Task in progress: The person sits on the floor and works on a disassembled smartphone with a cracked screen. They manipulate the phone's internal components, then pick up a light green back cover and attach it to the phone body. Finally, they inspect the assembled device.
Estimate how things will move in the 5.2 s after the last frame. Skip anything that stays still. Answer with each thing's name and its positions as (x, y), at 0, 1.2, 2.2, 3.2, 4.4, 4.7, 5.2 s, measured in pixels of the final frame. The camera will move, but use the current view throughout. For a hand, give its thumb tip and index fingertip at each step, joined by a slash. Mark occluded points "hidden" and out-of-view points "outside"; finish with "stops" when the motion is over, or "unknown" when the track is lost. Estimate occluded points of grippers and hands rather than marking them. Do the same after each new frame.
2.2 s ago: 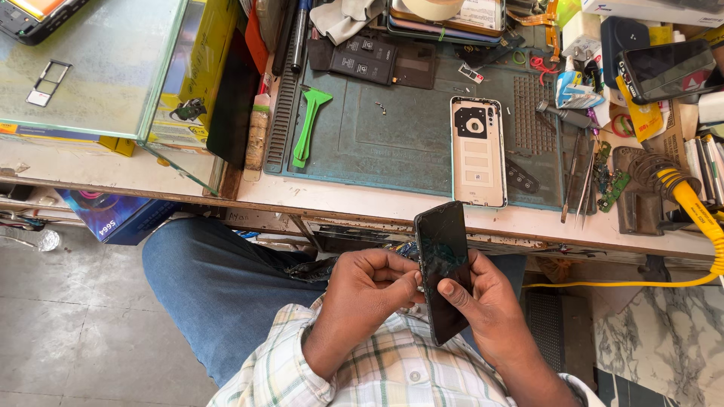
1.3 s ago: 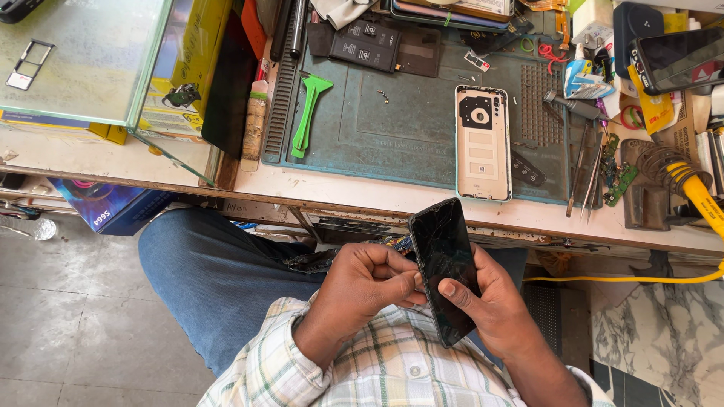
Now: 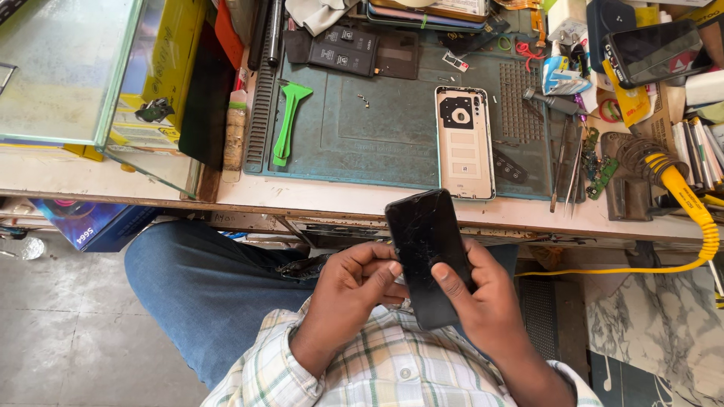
black smartphone with cracked screen: (429, 259) (428, 280) (427, 278) (437, 266) (448, 273) (454, 274) (471, 269)
left hand: (394, 263)/(405, 257) (397, 276)/(406, 282) (395, 276)/(405, 282) (408, 270)/(413, 271) (420, 274)/(426, 274) (424, 278)/(435, 275) (441, 286)/(448, 275)
right hand: (436, 268)/(434, 248) (442, 274)/(418, 256) (441, 277)/(423, 252) (451, 263)/(433, 246) (472, 262)/(448, 258) (476, 265)/(452, 273) (487, 276)/(478, 291)

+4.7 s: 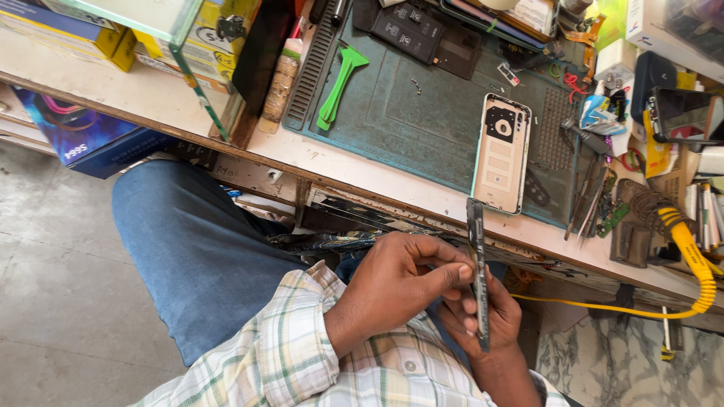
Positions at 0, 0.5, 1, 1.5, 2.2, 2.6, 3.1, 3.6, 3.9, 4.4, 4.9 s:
black smartphone with cracked screen: (478, 272) (494, 272) (488, 276) (473, 270) (471, 265) (470, 267) (471, 268) (468, 268) stops
left hand: (463, 269)/(469, 269) (481, 279)/(486, 271) (484, 268)/(480, 263) (461, 259)/(461, 258) (445, 257)/(456, 248) (443, 258)/(453, 251) (442, 266)/(450, 256) (439, 268)/(445, 261) (440, 270)/(448, 263) (439, 270)/(448, 263) (436, 273)/(442, 263)
right hand: (491, 270)/(468, 272) (494, 283)/(484, 295) (498, 277)/(462, 267) (487, 273)/(460, 251) (483, 267)/(463, 245) (481, 268)/(462, 244) (482, 271)/(464, 247) (477, 273)/(463, 244) stops

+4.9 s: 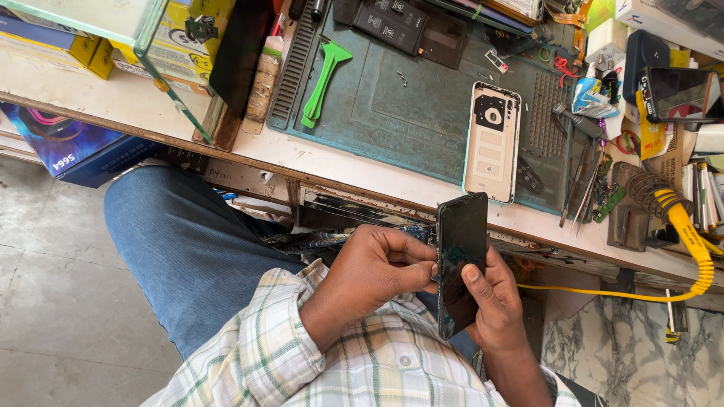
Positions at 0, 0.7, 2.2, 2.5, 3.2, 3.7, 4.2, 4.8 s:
black smartphone with cracked screen: (462, 265) (459, 263) (456, 266) (456, 266) (456, 256) (443, 252) (444, 265) (440, 264)
left hand: (431, 269)/(437, 259) (429, 270)/(435, 261) (426, 273)/(431, 267) (423, 275)/(428, 269) (421, 260)/(429, 248) (460, 281)/(432, 217) (458, 293)/(440, 237) (461, 290)/(439, 233)
right hand: (472, 269)/(457, 237) (471, 269)/(455, 237) (467, 272)/(453, 234) (466, 274)/(453, 237) (467, 270)/(459, 242) (454, 288)/(459, 239) (471, 278)/(466, 266) (465, 276)/(462, 272)

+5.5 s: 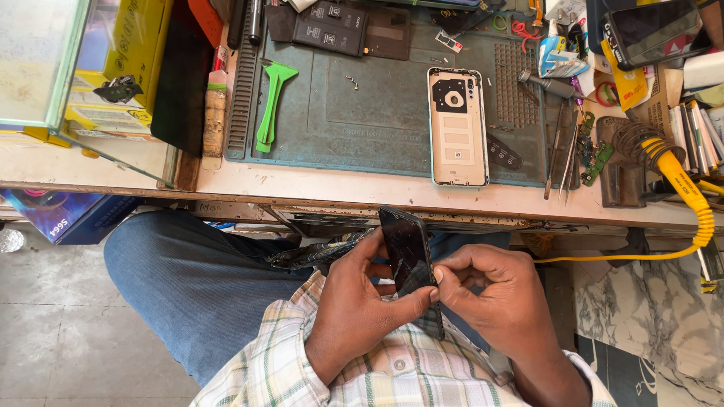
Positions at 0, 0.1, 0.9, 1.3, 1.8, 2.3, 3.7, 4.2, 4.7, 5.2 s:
black smartphone with cracked screen: (411, 269) (411, 269) (424, 258) (425, 268) stops
left hand: (432, 293)/(405, 235) (433, 294)/(405, 235) (382, 266)/(397, 234) (393, 265)/(408, 248) (392, 267)/(403, 252) (393, 269)/(406, 257) (388, 275)/(402, 267) (391, 274)/(401, 269) (394, 279)/(405, 260) (395, 280)/(404, 264)
right hand: (439, 275)/(438, 274) (440, 275)/(438, 275) (444, 265)/(426, 235) (431, 284)/(418, 244) (425, 287)/(419, 241) (429, 287)/(420, 242) (401, 314)/(434, 241) (402, 314)/(431, 239) (406, 310)/(419, 241) (405, 310)/(419, 242)

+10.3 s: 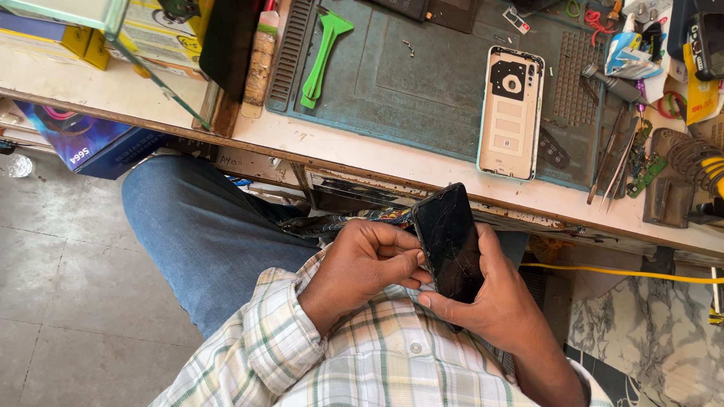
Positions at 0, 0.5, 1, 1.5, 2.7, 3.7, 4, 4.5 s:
black smartphone with cracked screen: (449, 250) (451, 247) (453, 243) (454, 242) (448, 249) (450, 257) (453, 259) (457, 268)
left hand: (417, 256)/(425, 258) (418, 258)/(429, 257) (415, 256)/(421, 257) (422, 253)/(427, 251) (420, 246)/(422, 244) (426, 245)/(430, 243) (431, 247)/(437, 245) (440, 248)/(442, 250)
right hand: (423, 299)/(451, 227) (427, 297)/(461, 222) (428, 292)/(476, 224) (428, 294)/(464, 226) (418, 287)/(441, 222) (432, 291)/(437, 233) (439, 293)/(440, 237) (452, 295)/(439, 236)

